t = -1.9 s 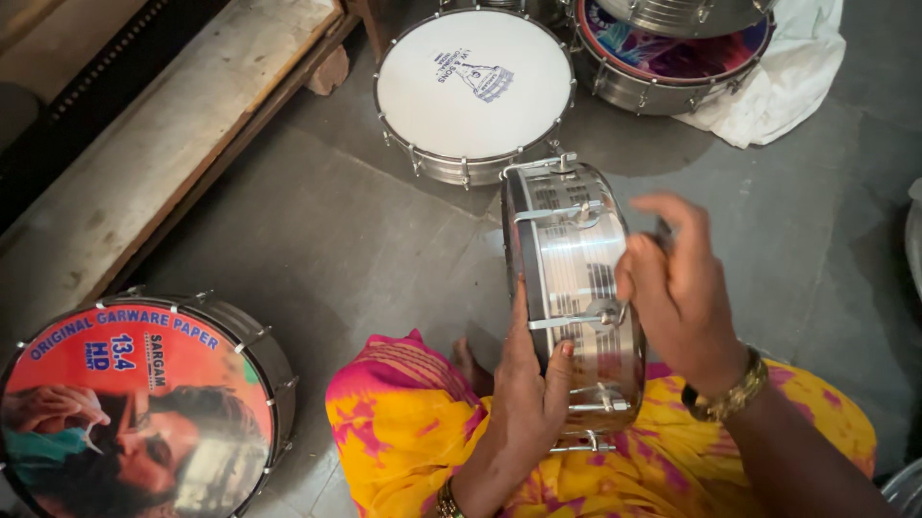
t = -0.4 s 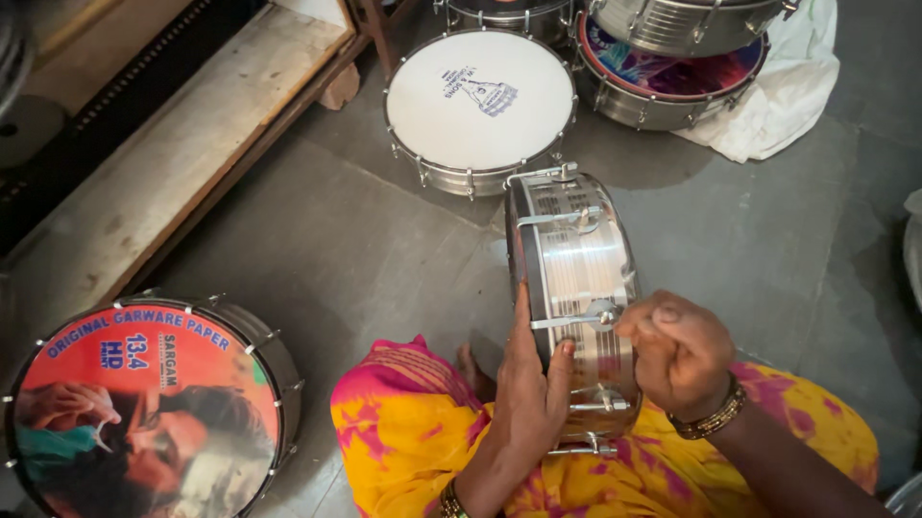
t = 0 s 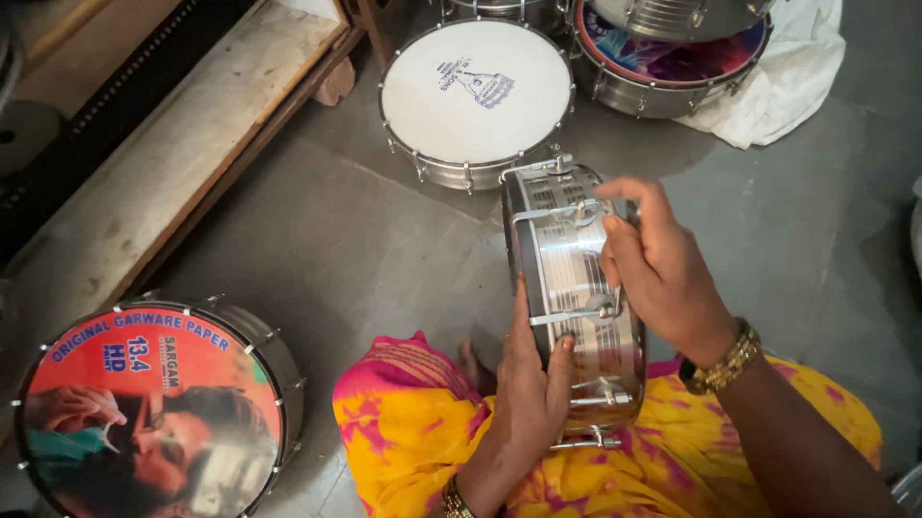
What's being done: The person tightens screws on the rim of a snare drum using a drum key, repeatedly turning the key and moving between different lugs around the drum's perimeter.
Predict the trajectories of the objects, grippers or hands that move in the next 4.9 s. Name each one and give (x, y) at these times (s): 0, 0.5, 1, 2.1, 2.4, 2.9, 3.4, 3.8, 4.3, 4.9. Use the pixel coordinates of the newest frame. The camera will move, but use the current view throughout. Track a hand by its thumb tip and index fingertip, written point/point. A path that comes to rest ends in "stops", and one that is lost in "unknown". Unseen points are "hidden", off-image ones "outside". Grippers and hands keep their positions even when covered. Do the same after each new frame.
small metal wrench: (619, 262) (646, 312) (622, 254) (636, 263) (648, 308) (641, 273) (686, 273) (651, 306) (646, 281) (675, 314)
right hand: (611, 224)/(603, 198) (651, 304)/(660, 281) (604, 217)/(590, 193) (632, 228)/(628, 189) (659, 308)/(669, 281) (640, 248)/(645, 206) (692, 238)/(702, 201) (648, 305)/(662, 275) (640, 272)/(646, 239) (682, 308)/(706, 275)

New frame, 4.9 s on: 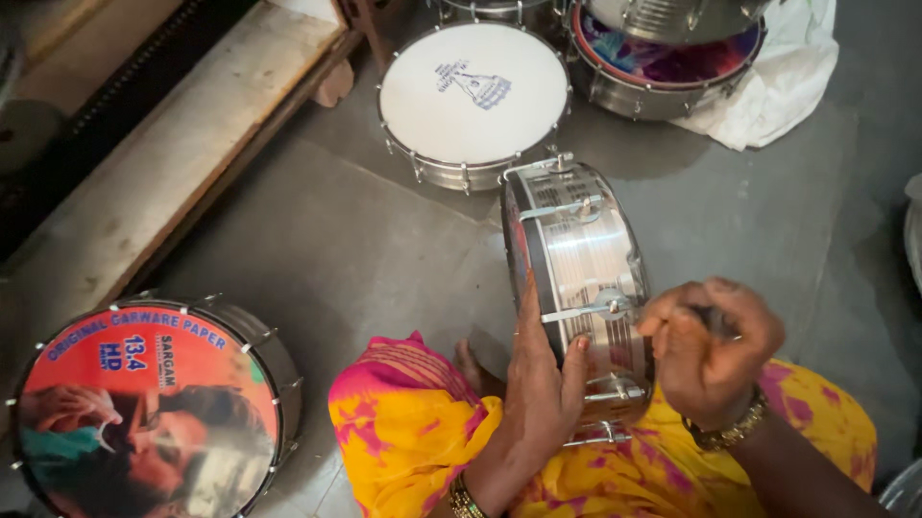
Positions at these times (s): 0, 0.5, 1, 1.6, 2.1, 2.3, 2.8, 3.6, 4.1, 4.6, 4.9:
steel snare drum with colorful printed head: (576, 299) (586, 279) (584, 272) (579, 281) (578, 267) (582, 267) (582, 290) (579, 257) (599, 303) (621, 318) (610, 312)
small metal wrench: (677, 315) (669, 254) (688, 281) (688, 324) (657, 321) (690, 300) (705, 284) (670, 284) (678, 262) (759, 276) (710, 248)
left hand: (576, 340)/(530, 273) (577, 336)/(535, 269) (579, 333)/(538, 270) (579, 336)/(535, 274) (578, 331)/(533, 269) (581, 334)/(537, 269) (583, 338)/(541, 276) (583, 332)/(537, 265) (594, 349)/(547, 278) (584, 269)/(530, 209) (580, 279)/(527, 214)
right hand: (684, 308)/(709, 276) (665, 208)/(657, 178) (703, 260)/(741, 229) (693, 326)/(720, 294) (671, 364)/(671, 325) (698, 275)/(714, 257) (709, 264)/(726, 239) (675, 272)/(681, 246) (665, 230)/(660, 205) (776, 241)/(769, 208) (723, 220)/(720, 210)

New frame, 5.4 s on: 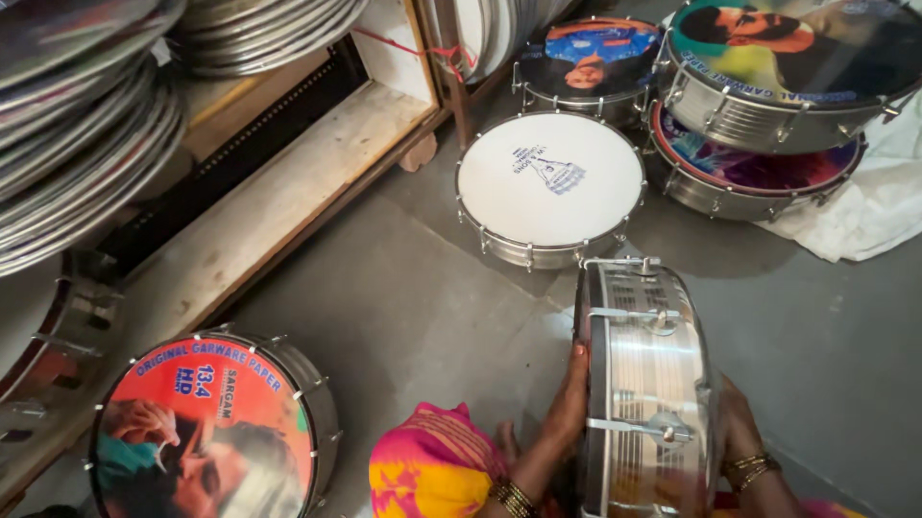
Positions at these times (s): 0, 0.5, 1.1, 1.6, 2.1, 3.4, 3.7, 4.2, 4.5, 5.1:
steel snare drum with colorful printed head: (645, 403) (644, 401) (632, 364) (668, 391) (631, 363) (624, 349) (625, 353) (620, 338) (619, 349) (619, 338)
small metal wrench: hidden hidden hidden (811, 390) (734, 493) (728, 479) (778, 401) (719, 296) (731, 298) (712, 292)
left hand: (576, 351)/(597, 346) (574, 357)/(571, 320) (621, 415)/(580, 347) (647, 409)/(627, 344) (623, 368)/(629, 340) (625, 369)/(635, 328) (624, 368)/(608, 317) (625, 360)/(635, 321) stops
right hand: (709, 387)/(694, 386) (712, 351)/(701, 342) (721, 342)/(707, 336) (840, 373)/(827, 356) (748, 492)/(768, 483) (752, 469)/(767, 454) (809, 391)/(830, 379) (718, 253)/(721, 241) (754, 253)/(756, 235) (711, 249)/(709, 240)

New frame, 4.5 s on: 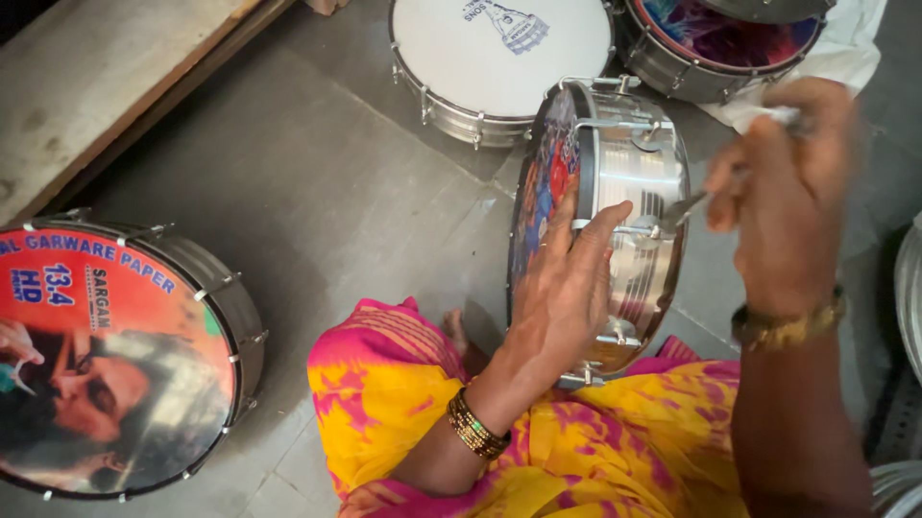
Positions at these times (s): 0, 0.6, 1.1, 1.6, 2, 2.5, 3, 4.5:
small metal wrench: (720, 176) (700, 170) (707, 234) (697, 171) (730, 225) (699, 169) (710, 234) (693, 170)
right hand: (760, 122)/(763, 102) (711, 119)/(706, 110) (734, 208)/(755, 191) (693, 115)/(684, 107) (761, 198)/(778, 181) (701, 113)/(693, 102) (730, 213)/(753, 195) (700, 116)/(692, 106)

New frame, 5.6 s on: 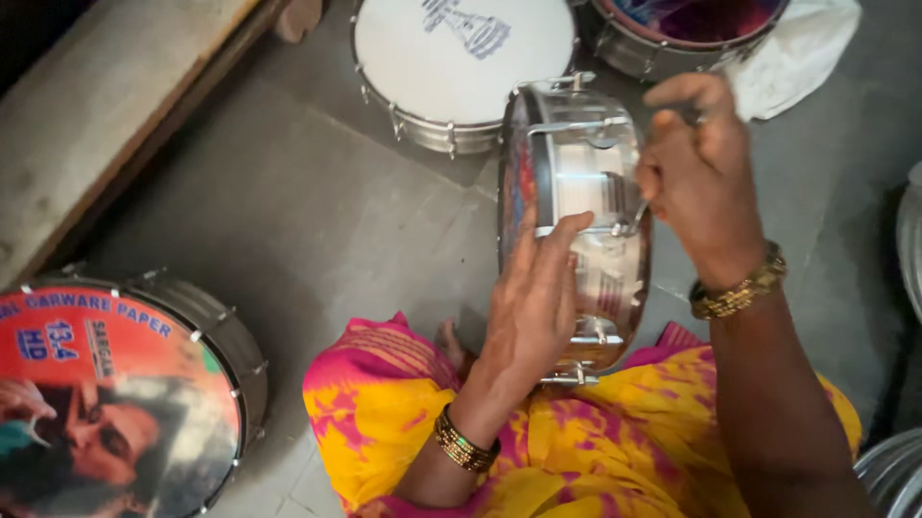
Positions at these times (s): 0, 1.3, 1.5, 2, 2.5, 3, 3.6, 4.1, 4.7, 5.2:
steel snare drum with colorful printed head: (575, 233) (573, 228) (583, 254) (612, 292) (607, 297) (598, 289) (598, 288) (593, 283) (601, 292) (603, 278)
small metal wrench: (661, 173) (655, 171) (661, 186) (686, 240) (690, 310) (700, 266) (685, 198) (672, 292) (688, 207) (696, 271)
left hand: (564, 259)/(581, 213) (561, 256)/(577, 215) (567, 262)/(584, 222) (591, 297)/(546, 229) (579, 281)/(533, 220) (572, 304)/(534, 239) (580, 313)/(543, 242) (570, 310)/(532, 242) (581, 308)/(543, 245) (580, 304)/(543, 237)
right hand: (664, 115)/(663, 106) (657, 114)/(655, 97) (658, 129)/(657, 107) (686, 197)/(679, 173) (697, 288)/(699, 255) (705, 250)/(730, 230) (693, 135)/(684, 118) (672, 296)/(682, 289) (698, 150)/(693, 132) (696, 261)/(712, 234)

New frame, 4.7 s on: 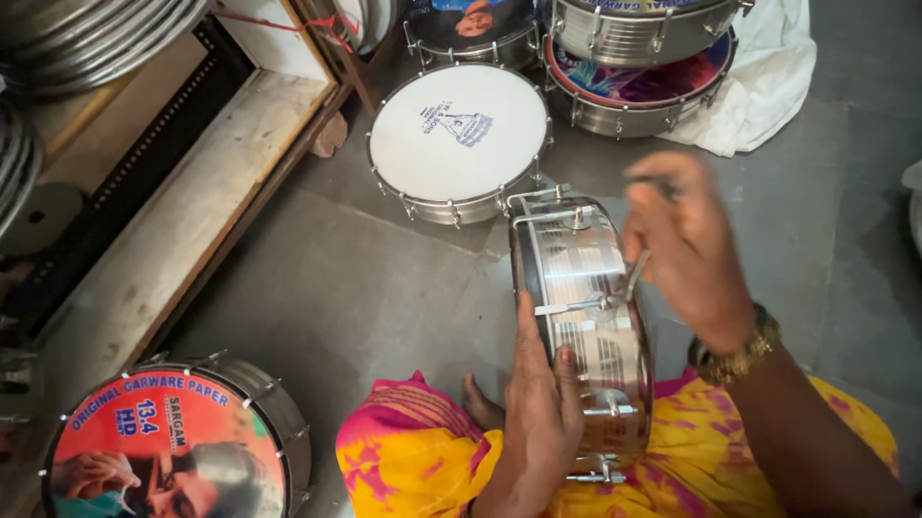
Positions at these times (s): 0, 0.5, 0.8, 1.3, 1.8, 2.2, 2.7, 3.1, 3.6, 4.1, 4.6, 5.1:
steel snare drum with colorful printed head: (579, 334) (582, 320) (587, 323) (586, 327) (592, 326) (586, 327) (581, 310) (586, 336) (584, 325) (589, 326) (597, 331) (594, 316)
small metal wrench: (644, 248) (654, 307) (629, 240) (663, 302) (642, 247) (678, 288) (651, 242) (628, 225) (646, 293) (635, 229) (682, 242) (654, 293)
left hand: (562, 350)/(521, 297) (565, 346)/(522, 289) (568, 347)/(528, 289) (564, 343)/(521, 288) (567, 349)/(529, 294) (553, 336)/(509, 283) (555, 329)/(515, 275) (554, 326)/(515, 275) (557, 330)/(518, 276) (564, 328)/(527, 270) (584, 327)/(531, 274) (576, 316)/(543, 262)
right hand: (640, 198)/(635, 181) (655, 297)/(658, 272) (615, 205)/(603, 182) (672, 296)/(683, 276) (630, 208)/(626, 180) (682, 277)/(701, 250) (650, 231)/(656, 204) (625, 177)/(617, 162) (633, 293)/(637, 282) (623, 182)/(616, 173) (698, 206)/(703, 181) (646, 301)/(653, 301)

